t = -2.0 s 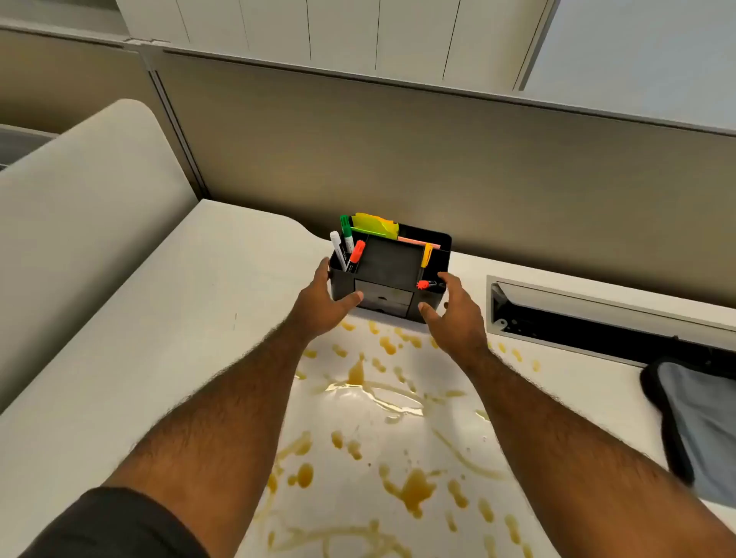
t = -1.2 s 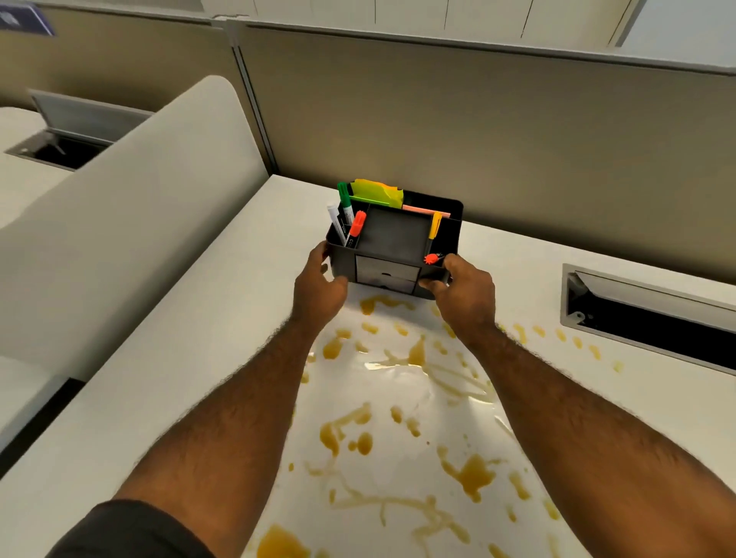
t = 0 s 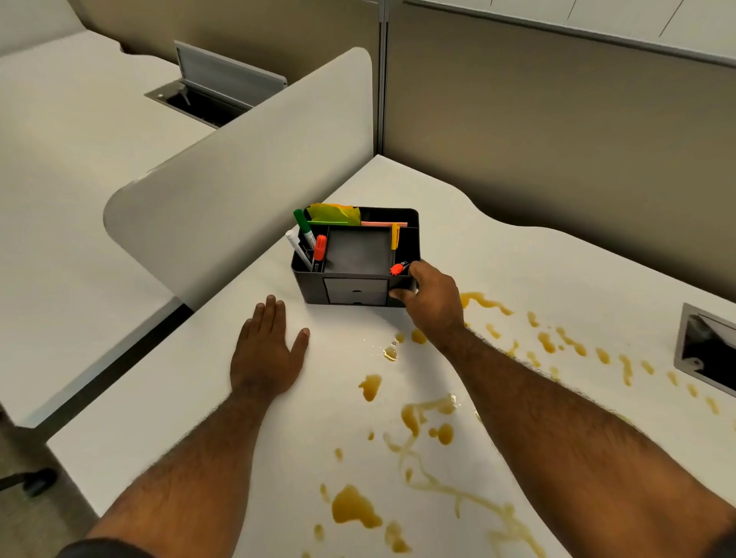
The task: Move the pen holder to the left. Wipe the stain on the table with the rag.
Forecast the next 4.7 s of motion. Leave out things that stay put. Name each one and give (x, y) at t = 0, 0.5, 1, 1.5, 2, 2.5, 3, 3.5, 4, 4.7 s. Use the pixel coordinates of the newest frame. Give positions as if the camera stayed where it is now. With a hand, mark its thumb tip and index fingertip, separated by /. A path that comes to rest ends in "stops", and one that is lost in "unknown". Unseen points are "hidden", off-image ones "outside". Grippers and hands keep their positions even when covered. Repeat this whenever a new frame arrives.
gray rag with black trim: outside outside outside outside outside outside outside outside (734, 398) (642, 406)
left hand: (301, 331)/(274, 302) (318, 332)/(292, 313) (470, 352)/(450, 327) (694, 430)/(671, 359) outside outside outside outside outside (510, 347)/(488, 313)
right hand: (393, 291)/(401, 284) (423, 303)/(449, 268) (572, 365)/(608, 331) outside outside outside outside outside outside (722, 422)/outside

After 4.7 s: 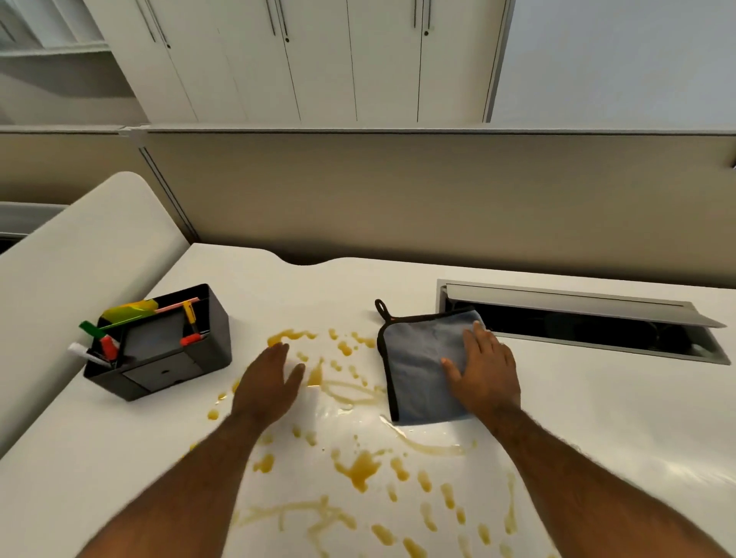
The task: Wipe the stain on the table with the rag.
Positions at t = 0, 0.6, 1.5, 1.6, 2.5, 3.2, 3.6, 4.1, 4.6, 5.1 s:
gray rag with black trim: (437, 366) (439, 363) (442, 361) (421, 351) (359, 355) (390, 365) (328, 344) (293, 358) (275, 418) (446, 422)
left hand: (300, 366)/(284, 345) (184, 422)/(172, 401) (151, 434)/(144, 415) (149, 433)/(144, 414) (153, 433)/(146, 408) (155, 434)/(148, 409) (155, 433)/(148, 409) (154, 431)/(147, 408) (152, 433)/(146, 411) (147, 450)/(143, 423)
right hand: (445, 357)/(468, 328) (387, 358)/(412, 323) (409, 345)/(426, 327) (391, 340)/(406, 321) (329, 358)/(333, 332) (355, 352)/(374, 332) (275, 350)/(297, 315) (242, 371)/(250, 342) (228, 429)/(237, 395) (401, 399)/(420, 375)

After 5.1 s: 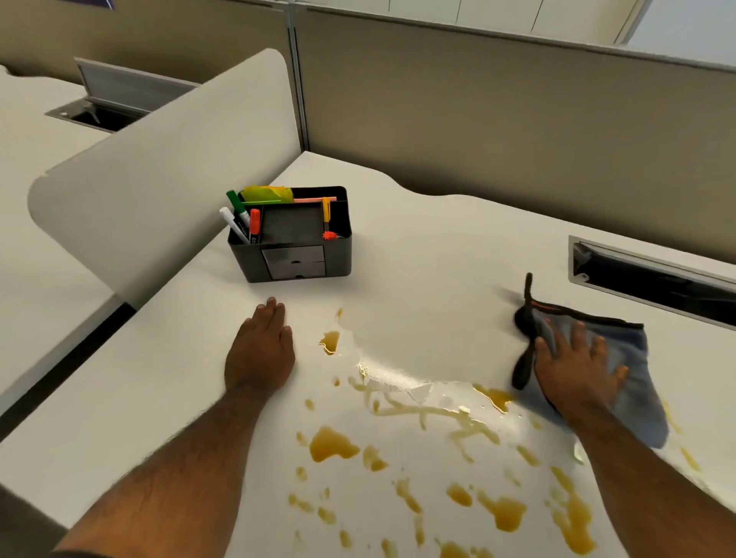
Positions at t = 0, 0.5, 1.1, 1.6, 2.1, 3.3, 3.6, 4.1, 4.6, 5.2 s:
gray rag with black trim: (591, 370) (527, 347) (377, 350) (466, 354) (632, 397) (469, 388) (421, 387) (347, 463) (368, 540) (518, 523)
left hand: (285, 327)/(276, 304) (275, 360)/(261, 324) (264, 359)/(247, 324) (270, 361)/(250, 325) (273, 360)/(255, 327) (262, 360)/(256, 332) (255, 374)/(252, 343) (251, 371)/(251, 344) (252, 374)/(251, 347) (267, 365)/(256, 355)
right hand: (545, 338)/(560, 322) (482, 317)/(496, 300) (320, 349)/(330, 316) (420, 353)/(419, 327) (600, 381)/(598, 363) (433, 382)/(430, 354) (384, 382)/(383, 350) (309, 483)/(296, 444) outside/(310, 543) (458, 541)/(461, 481)

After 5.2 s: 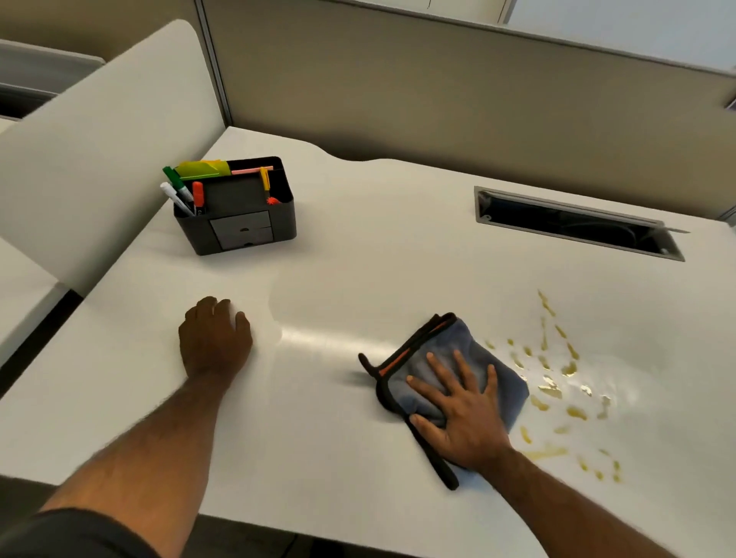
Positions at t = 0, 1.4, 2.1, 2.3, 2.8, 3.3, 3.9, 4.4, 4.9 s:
gray rag with black trim: (453, 391) (475, 302) (567, 303) (572, 311) (624, 386) (564, 373) (553, 370) (659, 452) (546, 435)
left hand: (235, 323)/(222, 317) (252, 312)/(224, 293) (245, 313)/(219, 297) (241, 311)/(222, 295) (267, 317)/(225, 293) (411, 349)/(389, 312) stops
right hand: (413, 415)/(411, 376) (444, 299)/(446, 278) (540, 290)/(546, 276) (546, 300)/(552, 285) (592, 372)/(603, 353) (529, 360)/(540, 339) (525, 364)/(528, 340) (626, 433)/(633, 408) (517, 420)/(528, 394)

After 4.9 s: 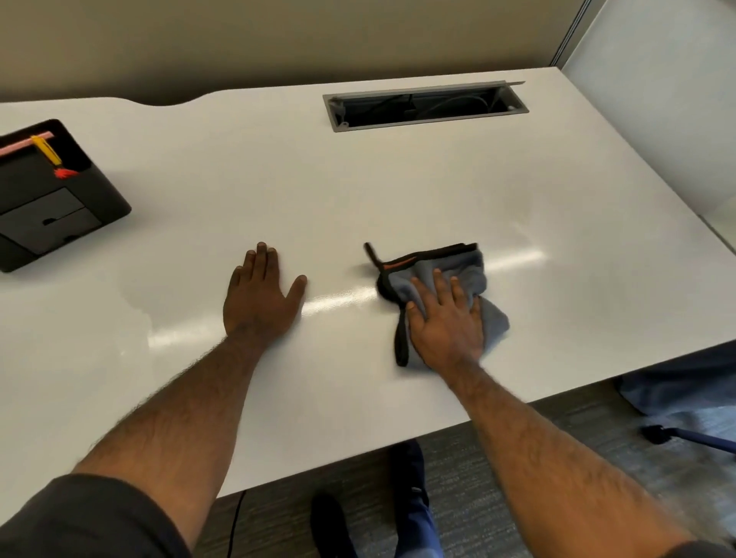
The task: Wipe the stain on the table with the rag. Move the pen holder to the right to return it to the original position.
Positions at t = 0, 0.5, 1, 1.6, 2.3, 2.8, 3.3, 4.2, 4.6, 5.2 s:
gray rag with black trim: (440, 304) (306, 388) (425, 354) (476, 308) (457, 322) (501, 220) (501, 166) (498, 176) (508, 168) (508, 168)
left hand: (299, 279)/(267, 251) (279, 268)/(272, 249) (277, 266)/(269, 264) (363, 249)/(347, 237) (458, 244)/(449, 235) (519, 147)/(513, 144) (515, 98)/(512, 96) (509, 137)/(495, 111) (420, 122)/(402, 102) (170, 206)/(164, 220)
right hand: (412, 302)/(418, 276) (270, 415)/(267, 372) (406, 367)/(403, 334) (460, 288)/(467, 263) (517, 257)/(509, 243) (586, 158)/(588, 137) (571, 98)/(566, 85) (508, 124)/(516, 118) (437, 115)/(443, 108) (228, 167)/(237, 150)

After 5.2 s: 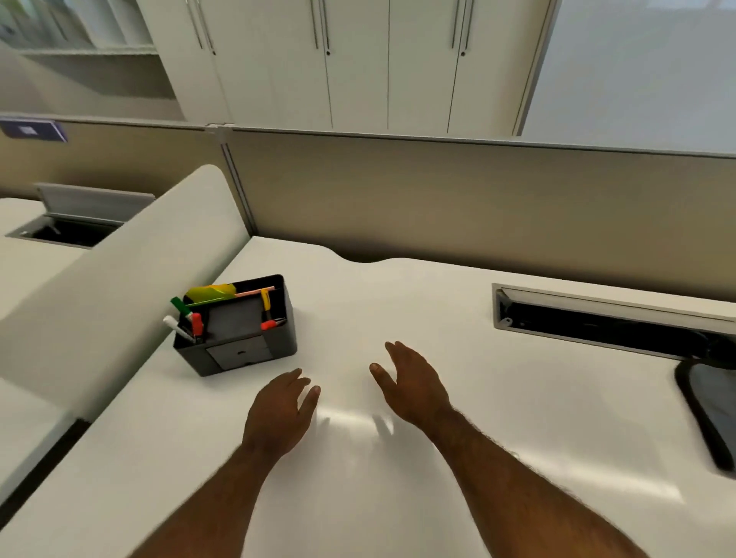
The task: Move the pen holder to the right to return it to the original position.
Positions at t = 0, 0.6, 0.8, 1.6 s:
black pen holder with markers: (236, 326) (236, 326) (247, 329) (308, 295)
left hand: (315, 390)/(308, 385) (257, 393)/(244, 370) (257, 391)/(245, 368) (281, 374)/(262, 350)
right hand: (375, 365)/(389, 342) (260, 358)/(274, 318) (266, 344)/(275, 320) (329, 312)/(332, 310)

